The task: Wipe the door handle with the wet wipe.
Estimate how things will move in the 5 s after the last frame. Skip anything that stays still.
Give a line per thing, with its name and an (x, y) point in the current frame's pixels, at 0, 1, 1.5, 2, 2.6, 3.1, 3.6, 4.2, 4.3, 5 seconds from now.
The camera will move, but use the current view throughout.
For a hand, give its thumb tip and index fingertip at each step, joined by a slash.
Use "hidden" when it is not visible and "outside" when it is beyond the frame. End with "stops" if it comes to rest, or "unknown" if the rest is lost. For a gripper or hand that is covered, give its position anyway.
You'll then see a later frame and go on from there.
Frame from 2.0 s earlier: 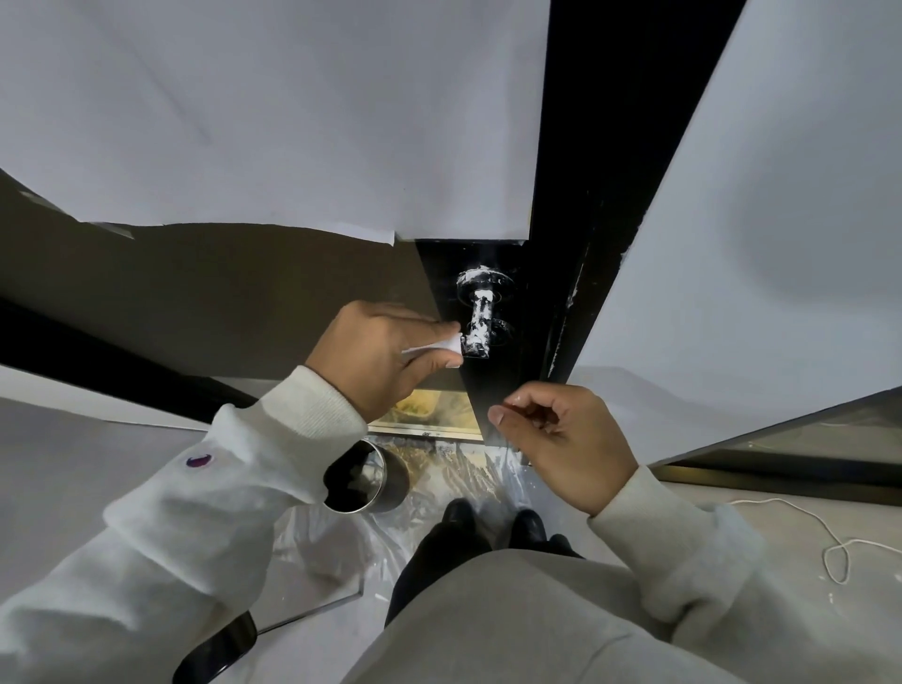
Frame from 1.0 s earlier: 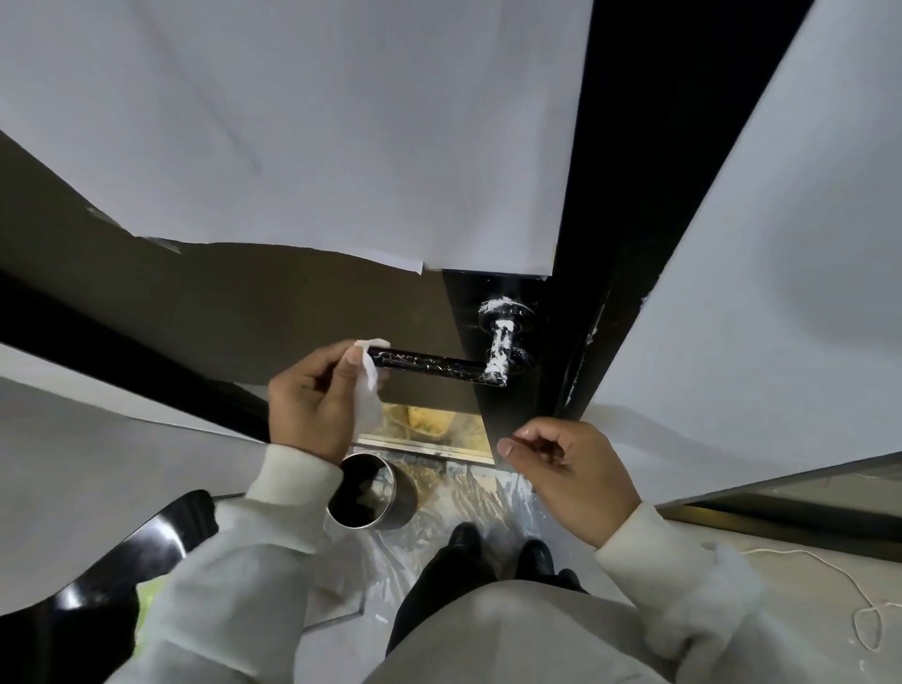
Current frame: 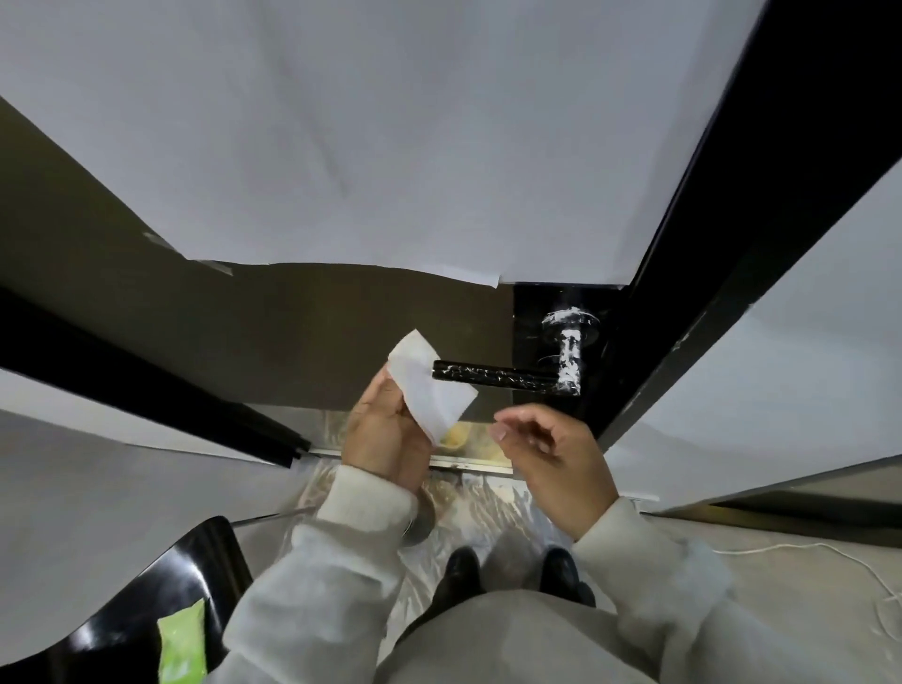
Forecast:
white wet wipe: (428, 386) (485, 394) (527, 378) (503, 426) (585, 452) (548, 372) (545, 376) (577, 385) (568, 376) (560, 440)
left hand: (405, 371)/(421, 354) (460, 380)/(483, 358) (519, 367)/(515, 369) (510, 425)/(500, 403) (567, 455)/(541, 418) (523, 383)/(533, 364) (514, 395)/(532, 357) (514, 397)/(536, 353) (514, 396)/(534, 351) (519, 393)/(537, 364)
right hand: (494, 429)/(492, 420) (537, 439)/(534, 447) (547, 452)/(544, 456) (557, 452)/(558, 462) (579, 432)/(587, 444) (574, 396)/(556, 362) (578, 399)/(556, 370) (602, 402)/(590, 372) (597, 393)/(587, 361) (591, 415)/(578, 394)

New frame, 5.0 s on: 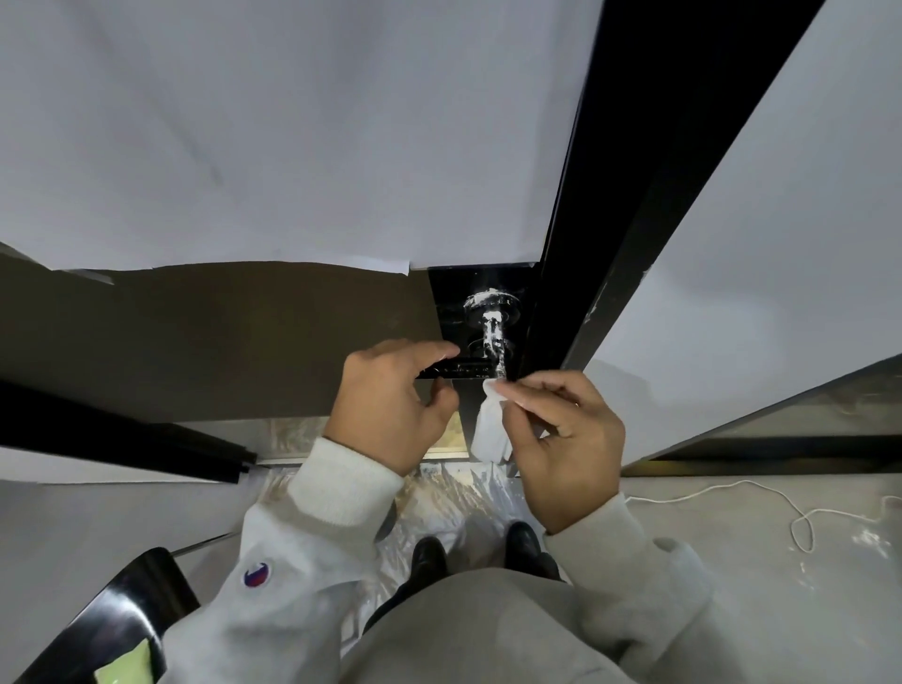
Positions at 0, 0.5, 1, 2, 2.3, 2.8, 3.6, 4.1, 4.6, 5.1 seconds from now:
white wet wipe: (490, 423) (525, 400) (481, 394) (463, 385) (460, 388) (462, 393) (464, 366) (480, 376) (486, 342) (478, 338)
left hand: (444, 381)/(461, 349) (444, 381)/(460, 354) (440, 382)/(458, 356) (424, 363)/(458, 347) (425, 356)/(451, 325) (428, 359)/(440, 293) (429, 369)/(446, 313) (432, 366)/(442, 307) (440, 379)/(445, 313) (435, 381)/(448, 312)
right hand: (518, 395)/(504, 376) (547, 380)/(543, 376) (505, 365)/(497, 372) (465, 360)/(457, 356) (470, 359)/(462, 341) (460, 356)/(463, 339) (483, 361)/(477, 359) (495, 355)/(485, 363) (490, 355)/(480, 337) (492, 334)/(503, 332)

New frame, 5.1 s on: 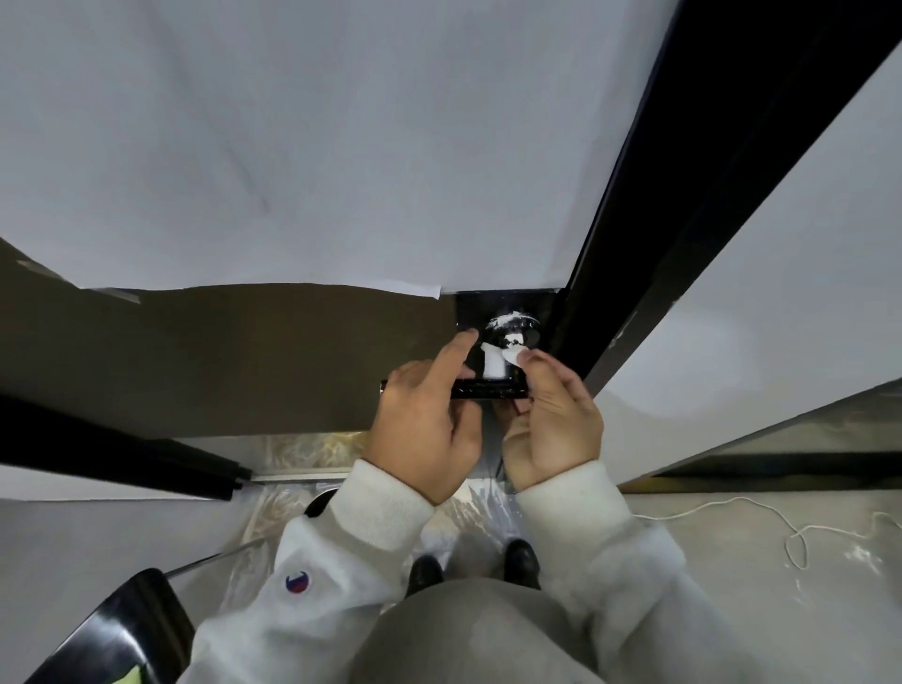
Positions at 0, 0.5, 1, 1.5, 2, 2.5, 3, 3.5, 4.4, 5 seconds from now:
white wet wipe: (500, 360) (497, 356) (495, 354) (527, 362) (526, 355) (517, 338) (503, 345) (502, 340) (516, 340) (527, 339)
left hand: (461, 402)/(473, 334) (461, 400)/(465, 325) (462, 398)/(468, 325) (476, 371)/(482, 340) (496, 347)/(488, 346) (504, 358)/(520, 352) (463, 359)/(472, 333) (450, 369)/(468, 326) (460, 373)/(465, 302) (473, 377)/(476, 329)
right hand: (515, 356)/(526, 354) (498, 344)/(512, 343) (498, 341)/(516, 335) (528, 373)/(529, 379) (542, 364)/(526, 362) (511, 347)/(508, 340) (500, 339)/(521, 338) (503, 334)/(504, 335) (519, 336)/(515, 335) (517, 344)/(508, 335)

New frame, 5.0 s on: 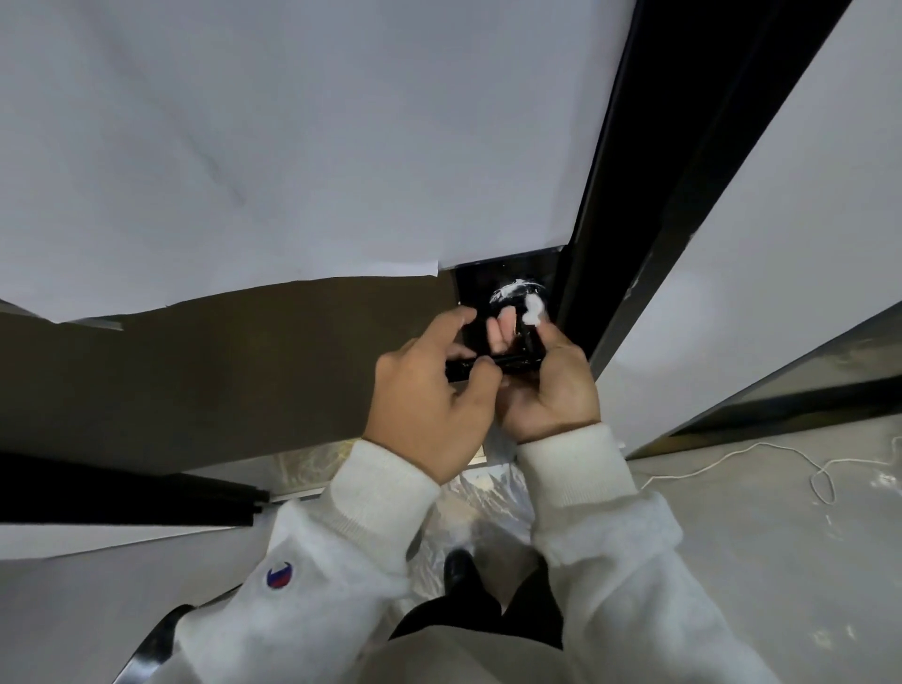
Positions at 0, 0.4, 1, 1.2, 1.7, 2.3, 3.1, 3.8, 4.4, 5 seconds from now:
white wet wipe: (533, 309) (508, 335) (510, 319) (513, 320) (526, 284) (531, 284) (527, 285) (518, 298) (512, 297) (507, 297)
left hand: (485, 353)/(481, 303) (474, 348)/(458, 280) (476, 347)/(450, 274) (477, 347)/(453, 280) (495, 320)/(503, 293) (524, 327)/(523, 290) (521, 320)/(520, 287) (506, 329)/(495, 303) (529, 307)/(527, 302) (480, 307)/(471, 331)
right hand: (523, 315)/(512, 307) (521, 337)/(529, 331) (504, 316)/(509, 316) (514, 327)/(531, 321) (510, 324)/(515, 290) (532, 355)/(532, 315) (529, 334)/(535, 286) (530, 319)/(532, 281) (545, 307)/(535, 304) (507, 308)/(519, 285)

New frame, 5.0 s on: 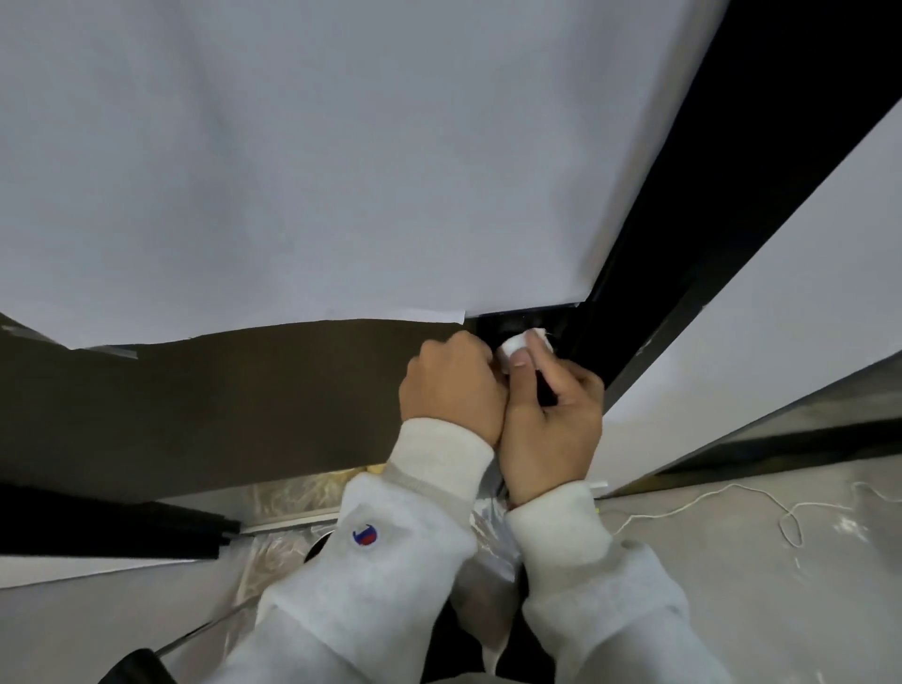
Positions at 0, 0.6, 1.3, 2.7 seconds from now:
white wet wipe: (520, 344) (528, 342) (530, 355) (542, 373)
left hand: (493, 352)/(483, 375) (511, 360)/(511, 372) (522, 372)/(506, 348) (514, 376)/(522, 369)
right hand: (521, 355)/(532, 334) (535, 359)/(542, 330) (535, 352)/(499, 367) (519, 375)/(493, 371)

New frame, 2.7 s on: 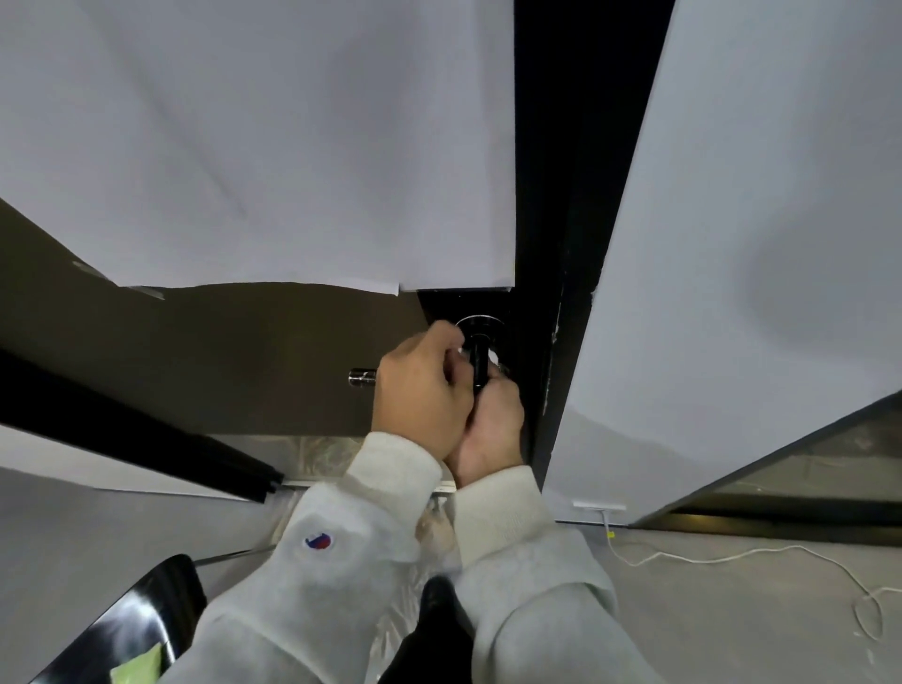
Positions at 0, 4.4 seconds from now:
white wet wipe: (493, 358) (494, 395)
left hand: (452, 353)/(461, 348) (416, 398)/(423, 368)
right hand: (470, 357)/(447, 350) (478, 396)/(479, 405)

